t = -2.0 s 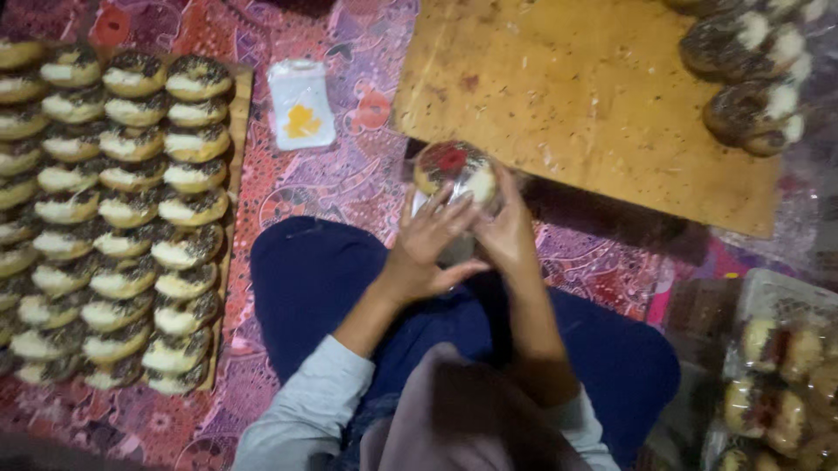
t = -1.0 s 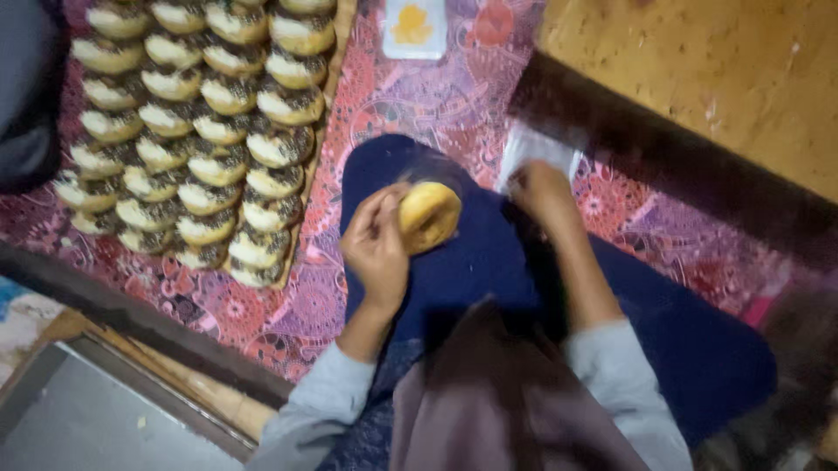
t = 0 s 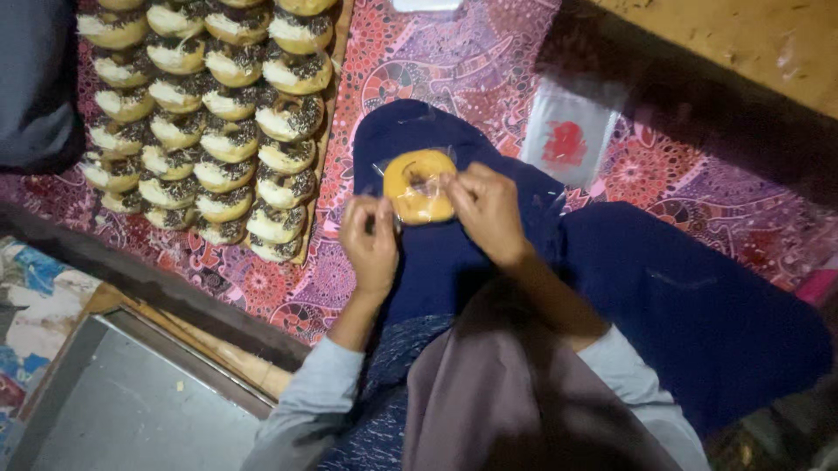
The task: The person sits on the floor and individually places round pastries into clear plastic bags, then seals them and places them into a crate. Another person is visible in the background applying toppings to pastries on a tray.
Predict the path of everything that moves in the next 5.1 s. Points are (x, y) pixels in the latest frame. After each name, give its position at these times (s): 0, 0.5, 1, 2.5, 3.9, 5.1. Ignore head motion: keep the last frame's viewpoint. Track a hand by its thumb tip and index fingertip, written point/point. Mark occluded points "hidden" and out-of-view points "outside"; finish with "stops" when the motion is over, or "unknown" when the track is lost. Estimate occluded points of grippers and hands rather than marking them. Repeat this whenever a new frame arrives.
chocolate and cream donut: (422, 186) (443, 167) (632, 181) hidden hidden (652, 223)
clear plastic bag with red logo: (422, 186) (439, 169) (632, 181) hidden hidden (652, 223)
chocolate and cream donut: outside outside outside outside (723, 36) (508, 192)
clear plastic bag with red logo: hidden hidden (554, 143) (706, 110) (799, 32) (477, 217)
left hand: (386, 189)/(387, 211) (417, 196)/(415, 206) (539, 120)/(547, 99) (667, 113)/(673, 14) (744, 171)/(715, 73) (460, 189)/(470, 182)
right hand: (446, 176)/(460, 192) (499, 144)/(505, 130) (681, 170)/(708, 168) (694, 154)/(752, 109) (733, 120)/outside (477, 215)/(452, 187)

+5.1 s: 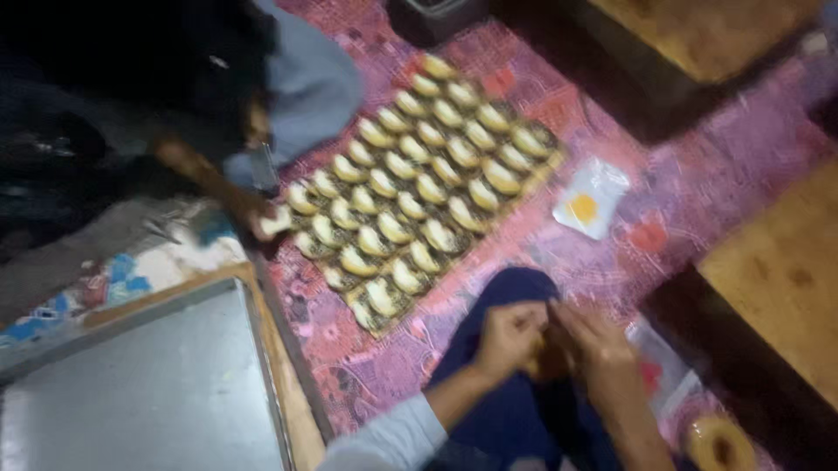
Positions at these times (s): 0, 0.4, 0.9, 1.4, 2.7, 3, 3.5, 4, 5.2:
chocolate and cream donut: (719, 445) (719, 445) (719, 445) (719, 445) hidden hidden (758, 450) (731, 405) (782, 415)
clear plastic bag with red logo: (719, 445) (719, 445) (719, 445) (719, 445) hidden hidden (760, 452) (731, 405) hidden
chocolate and cream donut: (551, 351) (543, 295) (534, 316) (564, 299) (662, 403) (660, 410) (670, 425) (726, 447) (713, 394)
clear plastic bag with red logo: (551, 343) (539, 292) (521, 326) (545, 307) (657, 403) (647, 409) (662, 434) (718, 451) (708, 393)
left hand: (541, 318)/(548, 318) (526, 289)/(534, 284) (507, 282)/(513, 283) (534, 274)/(535, 274) (643, 375)/(627, 364) (663, 393)/(655, 391) (660, 392)/(669, 401) (641, 361)/(645, 367) (681, 412)/(677, 348)
right hand: (560, 338)/(555, 308) (594, 331)/(597, 309) (565, 301)/(538, 288) (585, 275)/(557, 267) (688, 419)/(688, 425) (685, 416)/(668, 420) (747, 462)/(744, 461) (717, 443)/(715, 432) (702, 391)/(713, 399)

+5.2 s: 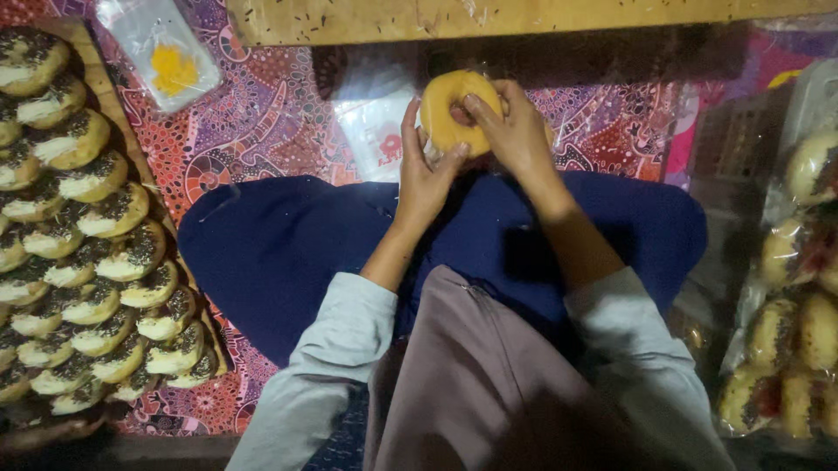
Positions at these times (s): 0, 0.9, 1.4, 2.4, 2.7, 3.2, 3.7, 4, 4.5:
chocolate and cream donut: (445, 141) (567, 140) (708, 215) (722, 281) (754, 302) outside hidden hidden hidden
clear plastic bag with red logo: hidden hidden (711, 219) (725, 279) (760, 302) outside hidden hidden hidden
chocolate and cream donut: (462, 113) (705, 252) (690, 293) (625, 283) (642, 272) hidden hidden hidden hidden
clear plastic bag with red logo: (462, 113) (697, 250) (684, 302) (619, 286) (636, 279) hidden hidden hidden hidden
clear plastic bag with red logo: hidden hidden hidden hidden hidden hidden (403, 129) (388, 123) (384, 112)
left hand: (467, 150)/(413, 98) (532, 178)/(561, 120) (602, 243)/(628, 143) (655, 219)/(652, 222) (697, 202)/(692, 221) (315, 111)/(305, 84) (376, 109)/(366, 84) (379, 116)/(378, 111) (350, 84)/(337, 58)
right hand: (471, 102)/(489, 90) (690, 256)/(695, 223) (650, 234)/(670, 182) (669, 273)/(680, 262) (695, 298)/(680, 271) outside (683, 198)/(716, 174) (487, 127)/(508, 86) (404, 108)/(402, 79)

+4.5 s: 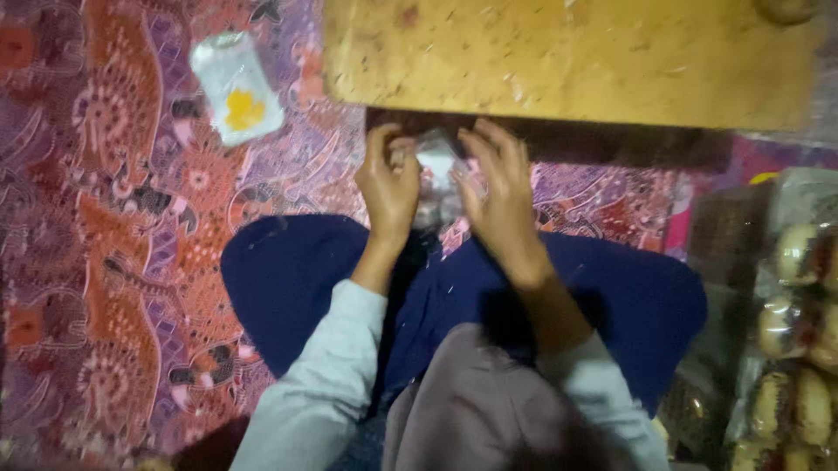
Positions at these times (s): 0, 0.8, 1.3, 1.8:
clear plastic bag with red logo: (436, 177) (496, 49) (437, 43) (457, 55)
chocolate and cream donut: hidden hidden (606, 41) (463, 64)
left hand: (408, 149)/(400, 127) (464, 14)/outside (378, 32)/(414, 5) (493, 136)/(438, 81)
right hand: (460, 179)/(462, 154) outside (570, 91)/outside (452, 105)/(497, 34)

